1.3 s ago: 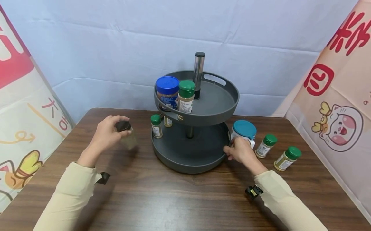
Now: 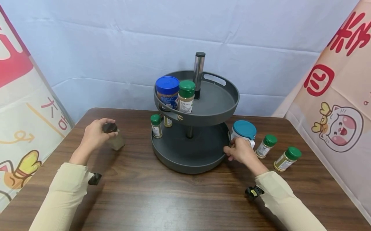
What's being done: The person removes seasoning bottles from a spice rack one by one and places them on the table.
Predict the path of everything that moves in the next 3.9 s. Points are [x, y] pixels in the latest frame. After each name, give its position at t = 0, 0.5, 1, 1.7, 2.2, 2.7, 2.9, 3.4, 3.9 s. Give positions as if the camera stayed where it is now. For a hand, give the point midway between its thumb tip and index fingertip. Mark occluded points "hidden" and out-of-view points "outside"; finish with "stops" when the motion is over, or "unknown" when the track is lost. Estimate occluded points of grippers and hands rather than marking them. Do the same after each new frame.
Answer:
left hand: [120, 127] [122, 127] [134, 133] [147, 145] [146, 147] [150, 152] [154, 154] [165, 164] [173, 173]
right hand: [231, 148] [231, 144] [221, 147] [198, 164] [199, 167] [204, 167] [208, 166] [219, 162] [225, 157]

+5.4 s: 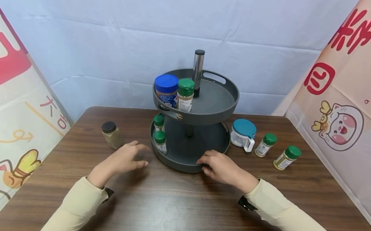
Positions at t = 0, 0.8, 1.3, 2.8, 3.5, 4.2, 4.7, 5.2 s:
small green-capped spice bottle with white label: [161, 142] [161, 142] [161, 142] [161, 142] [161, 142] [179, 154] stops
left hand: [153, 155] [149, 152] [159, 158] [172, 163] [179, 152] [190, 151] stops
right hand: [204, 165] [205, 164] [213, 162] [227, 142] [232, 148] stops

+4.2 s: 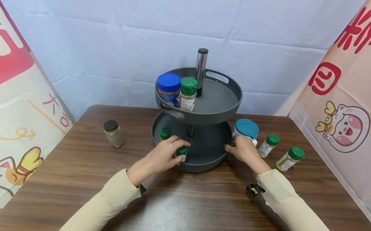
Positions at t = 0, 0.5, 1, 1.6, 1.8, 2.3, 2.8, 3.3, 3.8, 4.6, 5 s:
small green-capped spice bottle with white label: [181, 154] [182, 154] [183, 154] [183, 150] [182, 147] [177, 145] [163, 141] [147, 138] [140, 135] [135, 136] [136, 136]
left hand: [192, 151] [192, 151] [192, 150] [193, 144] [192, 141] [186, 138] [170, 133] [154, 130] [146, 128] [141, 128] [141, 128]

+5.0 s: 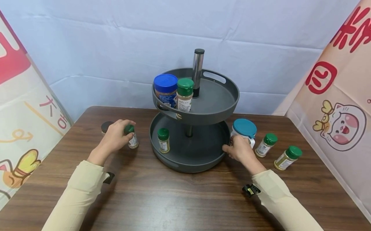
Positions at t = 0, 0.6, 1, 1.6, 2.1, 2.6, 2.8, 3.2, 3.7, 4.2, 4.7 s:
left hand: [139, 128] [139, 129] [140, 127] [140, 127] [147, 128] [156, 131] [159, 132] [166, 134] [173, 134] stops

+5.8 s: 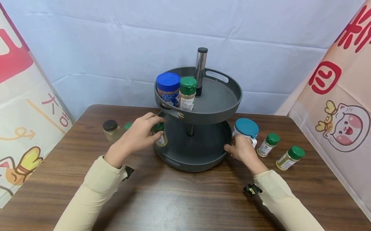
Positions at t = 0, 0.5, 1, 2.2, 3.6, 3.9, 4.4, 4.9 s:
small green-capped bottle of yellowish spice: [160, 134] [146, 137] [134, 139] [101, 142] [96, 136] stops
left hand: [169, 127] [156, 130] [142, 132] [107, 136] [102, 127] [101, 126] [103, 122] [119, 114]

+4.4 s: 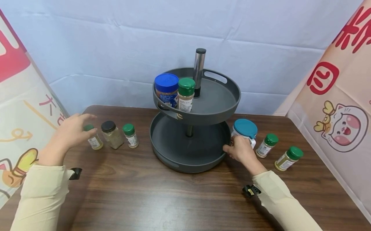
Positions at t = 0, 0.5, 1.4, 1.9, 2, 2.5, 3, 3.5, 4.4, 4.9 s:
blue-lidded peanut butter jar: [168, 90] [168, 90] [168, 90] [168, 90] [168, 90] [168, 90] [168, 90] [169, 90] [169, 87] [167, 74]
left hand: [101, 123] [117, 115] [138, 100] [151, 91] [154, 89] [165, 85] [177, 81] [180, 82] [181, 80] [180, 64]

